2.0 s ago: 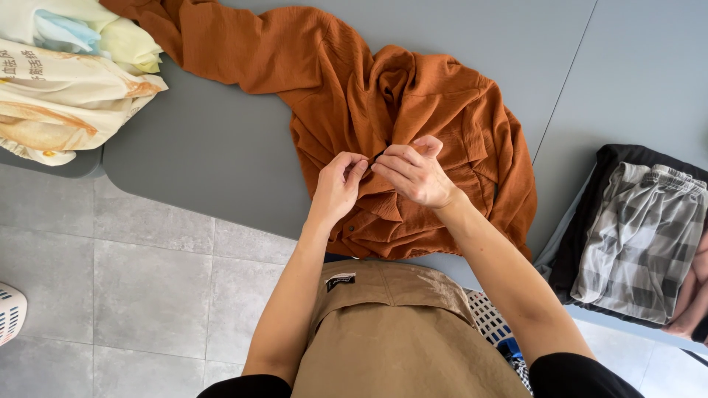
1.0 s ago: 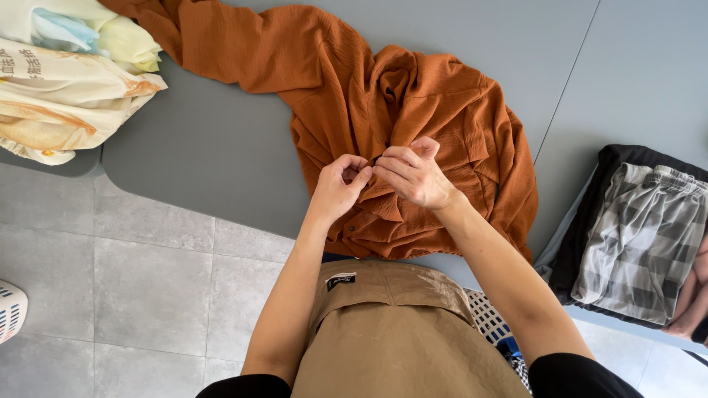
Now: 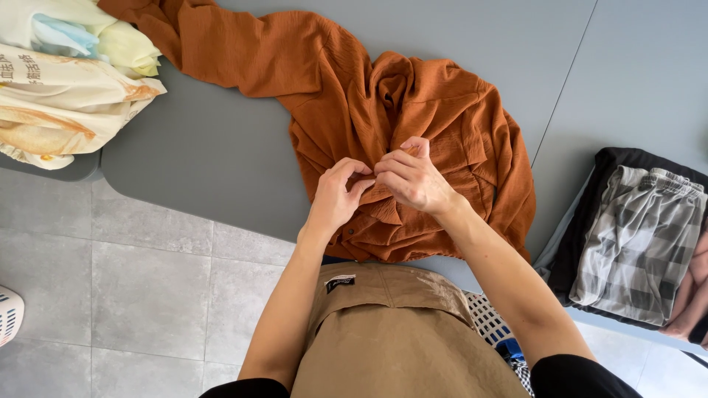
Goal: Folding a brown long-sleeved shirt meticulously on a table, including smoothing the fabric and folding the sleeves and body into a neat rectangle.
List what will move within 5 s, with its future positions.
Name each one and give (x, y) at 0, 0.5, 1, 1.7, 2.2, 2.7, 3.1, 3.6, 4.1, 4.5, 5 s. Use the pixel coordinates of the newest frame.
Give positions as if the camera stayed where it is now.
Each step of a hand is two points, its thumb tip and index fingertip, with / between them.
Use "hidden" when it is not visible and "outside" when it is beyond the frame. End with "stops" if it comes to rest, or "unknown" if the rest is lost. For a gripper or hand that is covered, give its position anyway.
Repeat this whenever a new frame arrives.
rust-brown long-sleeved shirt: (396, 136) (396, 136) (398, 137) (396, 138) (396, 139) (383, 145) (402, 161) (419, 141) (450, 280) (450, 338) (405, 175)
left hand: (374, 180)/(371, 176) (367, 172)/(374, 179) (368, 175)/(372, 179) (369, 173)/(372, 176) (372, 172)/(375, 175) (371, 185)/(371, 181) (378, 121)/(391, 105) (401, 52)/(409, 50) (399, 250)/(410, 172) (417, 234)/(390, 215) (403, 113)/(402, 102)
right hand: (380, 173)/(381, 184) (376, 169)/(376, 168) (375, 173)/(377, 175) (377, 170)/(377, 172) (383, 164)/(379, 166) (394, 152)/(394, 151) (421, 131)/(417, 120) (523, 83)/(520, 76) (636, 281)/(621, 259) (664, 391)/(584, 244) (456, 114)/(460, 89)

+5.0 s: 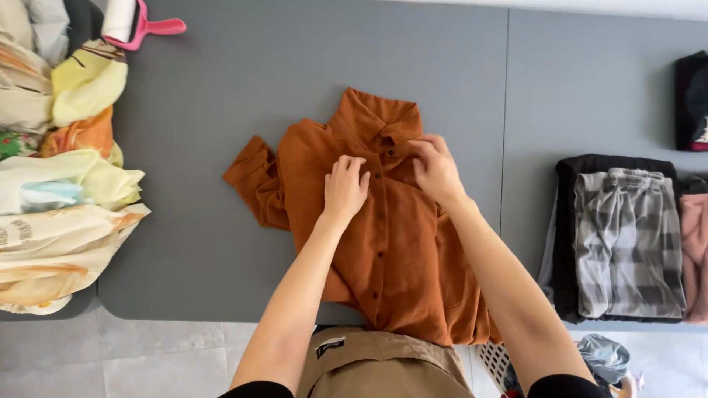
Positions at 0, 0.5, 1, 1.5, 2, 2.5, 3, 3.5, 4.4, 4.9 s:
rust-brown long-sleeved shirt: (385, 227) (389, 216) (391, 205) (389, 209) (387, 211) (388, 210) (388, 209) stops
left hand: (367, 172)/(364, 162) (372, 166)/(369, 153) (376, 142)/(377, 137) (373, 141)/(371, 140) (378, 151)/(374, 147) (379, 155)/(376, 152) (385, 155)/(384, 153) (377, 152)/(379, 149) (373, 156)/(372, 155) (374, 150)/(380, 157)
right hand: (415, 161)/(412, 139) (408, 148)/(409, 144) (392, 131)/(392, 132) (386, 144)/(388, 142) (386, 151)/(389, 143) (389, 153)/(399, 141) (391, 154)/(392, 138) (381, 148)/(382, 146) (385, 148)/(384, 152) (387, 151)/(386, 154)

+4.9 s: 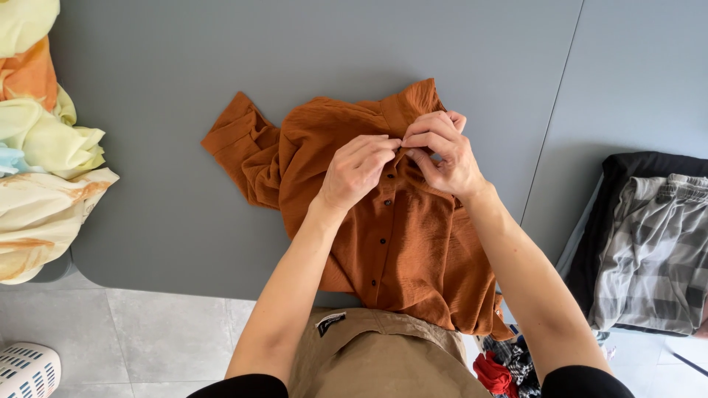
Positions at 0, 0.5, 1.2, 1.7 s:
rust-brown long-sleeved shirt: (396, 216) (392, 219) (386, 224) (386, 226)
left hand: (391, 147)/(397, 156) (391, 160)/(389, 173) (389, 177)/(382, 192) (394, 179)/(400, 181)
right hand: (406, 144)/(404, 148) (409, 157)/(409, 164) (402, 184)/(405, 185) (423, 174)/(409, 183)

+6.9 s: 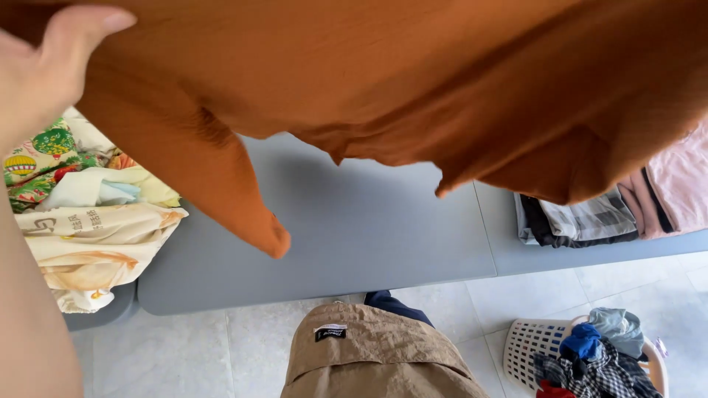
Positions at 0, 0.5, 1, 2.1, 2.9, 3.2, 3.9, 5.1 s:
rust-brown long-sleeved shirt: (387, 77) (376, 205) (377, 227) (360, 156) (358, 189) (358, 185) (349, 161) (341, 159)
right hand: (659, 221)/(640, 217) outside/(676, 171) (615, 102)/(596, 113) (446, 242)/(452, 235) (497, 184)/(505, 183) (581, 162)/(586, 164) (278, 127)/(272, 109) (313, 116)/(315, 98)

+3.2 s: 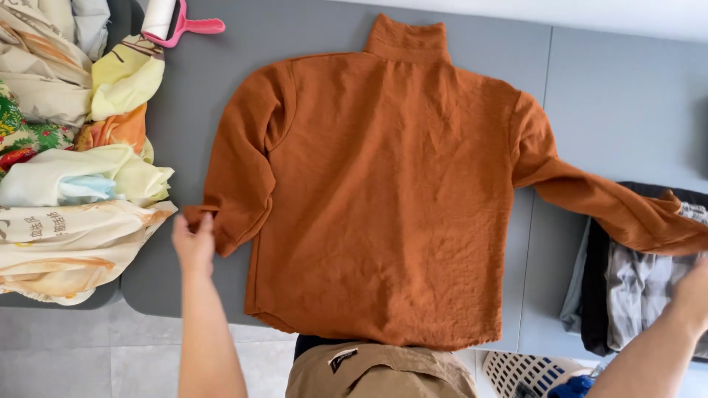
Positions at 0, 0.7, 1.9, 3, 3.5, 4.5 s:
rust-brown long-sleeved shirt: (387, 193) (382, 176) (373, 170) (394, 172) (389, 173) (397, 186)
left hand: (200, 218)/(190, 218) outside (62, 84)/(66, 79) (341, 81)/(342, 64) (277, 231)/(256, 220) (288, 302)/(297, 292)
right hand: (690, 251)/(694, 251) (301, 104)/(296, 77) (347, 103)/(355, 76) (464, 98)/(476, 90) (494, 255)/(514, 241) (449, 327)/(453, 315)

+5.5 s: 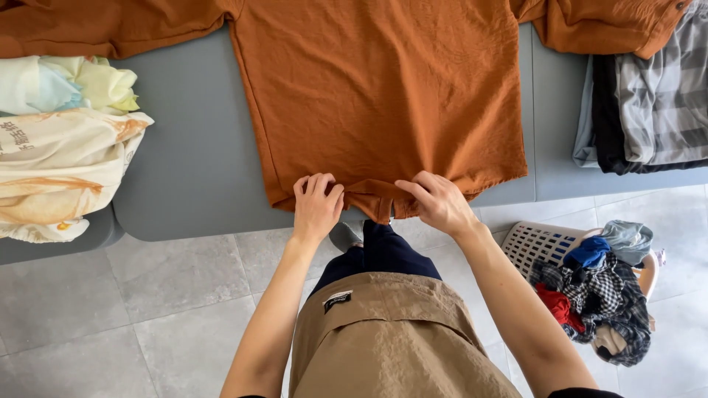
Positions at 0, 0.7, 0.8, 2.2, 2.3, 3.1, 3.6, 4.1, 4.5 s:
left hand: (341, 194)/(339, 190) (289, 190)/(292, 193) (257, 196)/(268, 200) (391, 215)/(394, 213) (398, 218)/(400, 214) (360, 187)/(360, 188) (337, 197)/(342, 199) (305, 197)/(323, 182) (305, 214)/(312, 203)
right hand: (423, 191)/(403, 180) (519, 174)/(509, 157) (546, 177)/(534, 161) (409, 214)/(408, 214) (409, 215)/(409, 217) (468, 173)/(456, 164) (491, 198)/(482, 203) (481, 190)/(481, 187) (483, 207)/(487, 207)

